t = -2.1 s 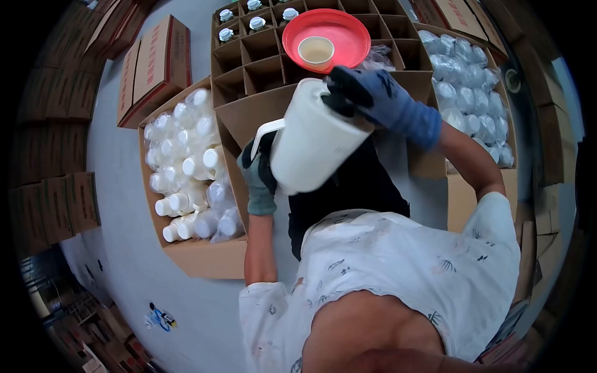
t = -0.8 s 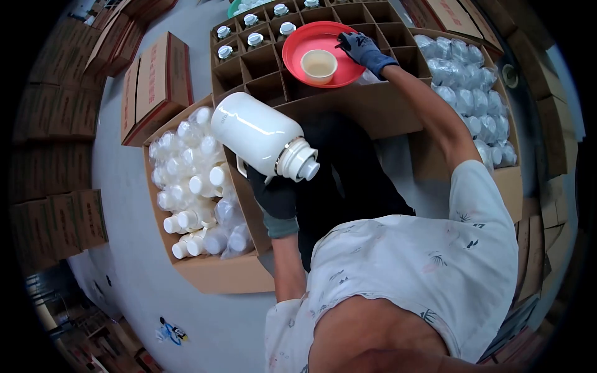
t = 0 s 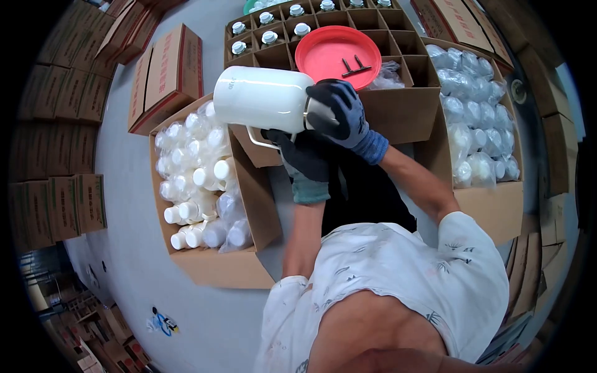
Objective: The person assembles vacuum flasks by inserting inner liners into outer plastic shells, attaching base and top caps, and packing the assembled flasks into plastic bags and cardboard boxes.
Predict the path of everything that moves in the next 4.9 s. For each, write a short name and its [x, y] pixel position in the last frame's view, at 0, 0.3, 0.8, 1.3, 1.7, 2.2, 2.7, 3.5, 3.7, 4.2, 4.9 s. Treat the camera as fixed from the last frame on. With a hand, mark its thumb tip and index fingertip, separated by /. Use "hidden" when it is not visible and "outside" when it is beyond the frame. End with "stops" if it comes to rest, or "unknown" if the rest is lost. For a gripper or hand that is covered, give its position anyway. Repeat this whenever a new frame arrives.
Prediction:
cream vacuum flask with handle: [264, 98] [271, 101] [249, 125] [354, 183] [364, 194] [361, 202] [361, 202] [361, 202] [361, 202] [361, 202] [382, 187]
cream cup cap: [321, 108] [336, 151] [335, 151] [342, 125] [362, 144] [362, 155] [362, 155] [362, 155] [362, 155] [362, 155] [383, 142]
clear plastic bag: hidden hidden hidden hidden [494, 152] [501, 136] [416, 41] [328, 123] [329, 137] [355, 185] [383, 172]
left hand: [271, 131]/[292, 104] [304, 144]/[292, 127] [284, 146]/[290, 130] [357, 178]/[372, 155] [372, 178]/[366, 160] [310, 146]/[300, 125] [419, 117]/[411, 55] [304, 181]/[305, 164] [323, 200]/[322, 178] [324, 253]/[330, 244] [361, 171]/[354, 172]
right hand: [311, 119]/[310, 89] [334, 132]/[308, 129] [337, 183]/[345, 143] [448, 145]/[446, 139] [491, 150]/[494, 154] [507, 133]/[504, 127] outside [387, 147]/[393, 131] [388, 165]/[391, 154] [398, 235]/[394, 227] [449, 186]/[449, 177]

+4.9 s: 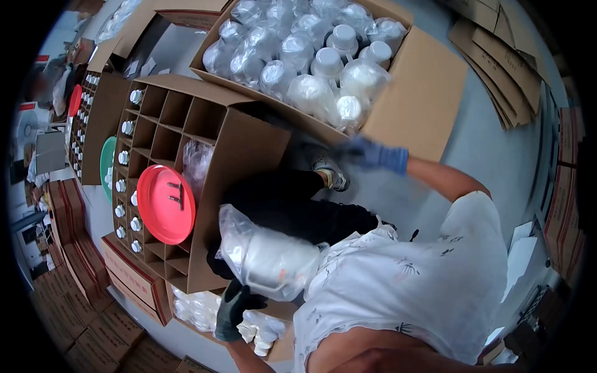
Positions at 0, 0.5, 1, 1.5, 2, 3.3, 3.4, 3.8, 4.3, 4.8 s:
cream vacuum flask with handle: [278, 263] [274, 254] [312, 80] [327, 54] [324, 67] stops
cream cup cap: [237, 245] [236, 236] [260, 56] [326, 40] [310, 72] hidden hidden hidden hidden hidden
clear plastic bag: [266, 255] [264, 249] [300, 78] [331, 52] [324, 67] stops
lavender-grey flask shell with handle: [326, 70] [326, 62] [391, 46] [399, 62] [223, 189] [243, 317] [249, 314] [248, 307] [255, 293] [251, 313]
lavender-grey cup cap: [327, 60] [327, 50] [426, 41] [439, 95] [307, 194] [166, 221] stops
grey base cap with black centre: hidden hidden hidden hidden hidden [230, 280] [235, 281] [239, 266] [237, 266] [233, 279]
left hand: [246, 287]/[251, 279] [264, 272]/[262, 269] [303, 114]/[310, 114] [346, 84]/[337, 84] [165, 215]/[180, 184] [214, 308]/[210, 293] [219, 300]/[213, 287] [222, 314]/[212, 303] [221, 293]/[213, 284] [236, 308]/[214, 294]
right hand: [341, 159]/[333, 149] [325, 78]/[324, 80] [415, 75]/[411, 69] [410, 107]/[410, 102] [313, 206]/[292, 176] [236, 304]/[221, 300] [240, 309]/[226, 305] [238, 267]/[225, 263] [231, 276]/[219, 269] [234, 305]/[209, 292]

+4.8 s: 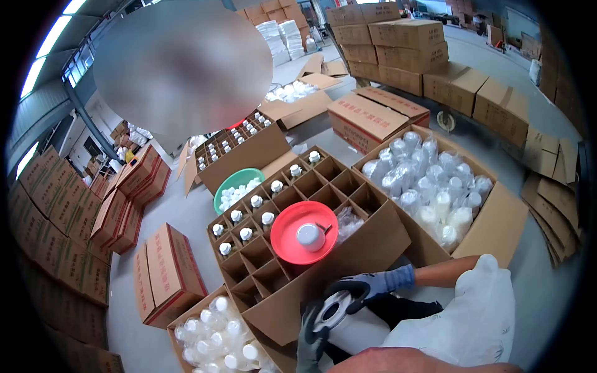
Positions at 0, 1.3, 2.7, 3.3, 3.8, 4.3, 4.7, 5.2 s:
lavender-grey flask shell with handle: [354, 328] [314, 308] [341, 337] [325, 352] [320, 339] [307, 323] [343, 325] [339, 327]
grey base cap with black centre: [332, 311] [285, 233] [291, 242] [291, 242] [291, 242] [291, 242] [287, 242] [280, 273]
silver glass liner with white stopper: [268, 220] [268, 220] [308, 332] [331, 334] [316, 309] [363, 314] [333, 311] [329, 320]
left hand: [325, 330]/[313, 309] [313, 291]/[299, 276] [286, 339]/[283, 327] [334, 360]/[313, 350] [332, 358]/[313, 352] [269, 332]/[266, 320] [340, 316]/[337, 306] [297, 282]/[279, 268]
right hand: [350, 311]/[330, 293] [278, 237]/[277, 221] [381, 312]/[365, 296] [344, 349]/[306, 326] [318, 332]/[298, 302] [372, 329]/[348, 302] [291, 238]/[278, 228] [290, 274]/[279, 258]

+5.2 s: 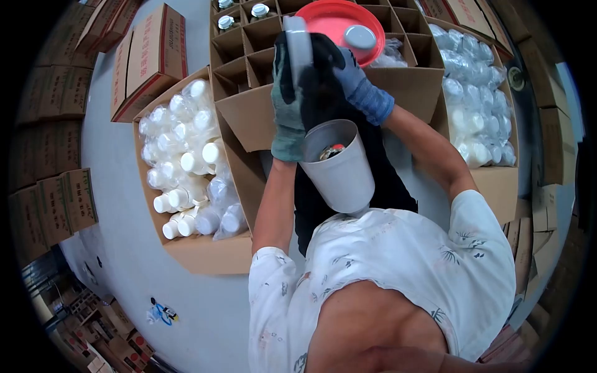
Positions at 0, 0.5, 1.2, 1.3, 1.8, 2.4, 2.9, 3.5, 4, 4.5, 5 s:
two-pronged metal wrench: hidden hidden hidden hidden hidden hidden hidden hidden [373, 47] [355, 47] [319, 101]
lavender-grey flask shell with handle: [340, 170] [348, 176] [382, 181] [384, 175] [397, 163] [382, 158] [389, 149] [270, 93] [290, 70] [293, 136] [295, 147]
lavender-grey cup cap: [359, 41] [359, 41] [359, 41] [359, 41] [359, 41] [359, 41] [359, 41] [352, 54] [344, 127] hidden hidden
grey base cap with black centre: [298, 54] [327, 140] [392, 154] [411, 150] [426, 153] [422, 145] [417, 131] hidden hidden [299, 109] [302, 124]
left hand: [316, 77]/[298, 49] [321, 163]/[326, 133] [336, 169]/[330, 149] [348, 177]/[353, 168] [366, 188]/[382, 162] [329, 140]/[331, 135] [342, 144]/[343, 129] [295, 121]/[279, 102] [315, 125]/[282, 102] [245, 141]/[254, 135] [252, 144]/[264, 142]
right hand: [307, 64]/[303, 38] [343, 94]/[336, 85] [388, 151]/[380, 136] [410, 154]/[408, 146] [415, 131]/[400, 136] [412, 134]/[400, 114] [404, 109]/[383, 101] [356, 75]/[350, 37] [326, 162]/[338, 107] [351, 45]/[343, 34] [321, 101]/[307, 84]

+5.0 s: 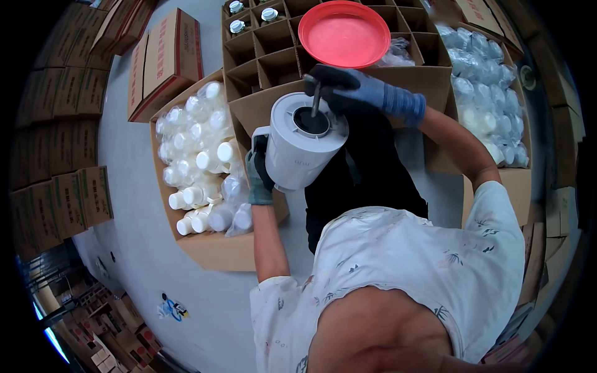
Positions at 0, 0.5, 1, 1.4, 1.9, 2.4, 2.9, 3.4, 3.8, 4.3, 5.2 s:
two-pronged metal wrench: [316, 96] [326, 112] [337, 92] [345, 157] [347, 81] [351, 33] stops
lavender-grey flask shell with handle: [302, 145] [310, 145] [302, 140] [316, 153] [309, 123] [313, 175] [335, 190] [337, 192] [345, 189] [356, 191] [356, 191]
lavender-grey cup cap: hidden hidden hidden hidden hidden [282, 109] [320, 135] [318, 136] [325, 135] [346, 142] [346, 142]
grey base cap with black centre: [310, 122] [329, 125] [306, 120] [325, 139] hidden hidden hidden hidden hidden hidden hidden
clear plastic bag: hidden hidden hidden hidden hidden hidden [519, 156] [509, 159] [488, 118] [348, 47] [329, 112]
left hand: [262, 141]/[274, 140] [266, 150]/[270, 141] [264, 145]/[269, 136] [284, 150]/[289, 140] [255, 139]/[259, 124] [329, 148]/[343, 135] [379, 148]/[369, 121] [400, 152]/[389, 126] [385, 165]/[380, 138] [381, 61]/[353, 26] [297, 160]/[302, 141]
right hand: [321, 97]/[309, 82] [327, 112]/[317, 91] [350, 93]/[339, 80] [352, 153]/[331, 152] [340, 92]/[334, 90] [359, 33]/[361, 27] [518, 141]/[519, 144] [507, 152]/[506, 155] [501, 119]/[490, 110] outside [376, 106]/[372, 80]

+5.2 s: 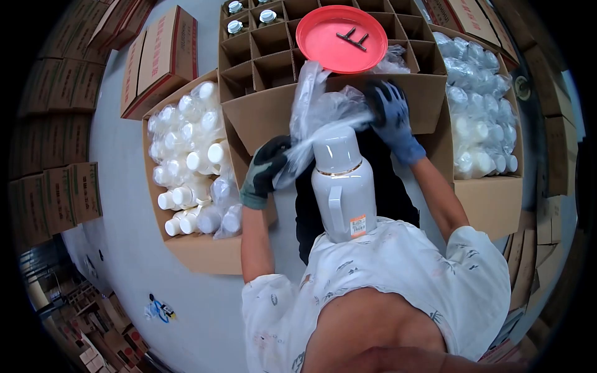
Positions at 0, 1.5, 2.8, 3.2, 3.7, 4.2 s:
lavender-grey flask shell with handle: [344, 198] [209, 199] [236, 182] stops
clear plastic bag: [322, 117] [207, 201] [230, 183] stops
cream flask shell with handle: [191, 222] hidden [193, 225] [170, 186] [352, 178] [352, 163]
left hand: [287, 165]/[293, 145] [204, 228]/[203, 221] [197, 205]/[194, 204] [153, 206]/[154, 200] [313, 130]/[325, 122] [283, 136]/[292, 122]
right hand: [369, 113]/[366, 86] [236, 201]/[222, 192] [251, 161]/[242, 156] [256, 156]/[238, 135] [361, 175]/[357, 156] [399, 122]/[394, 110]

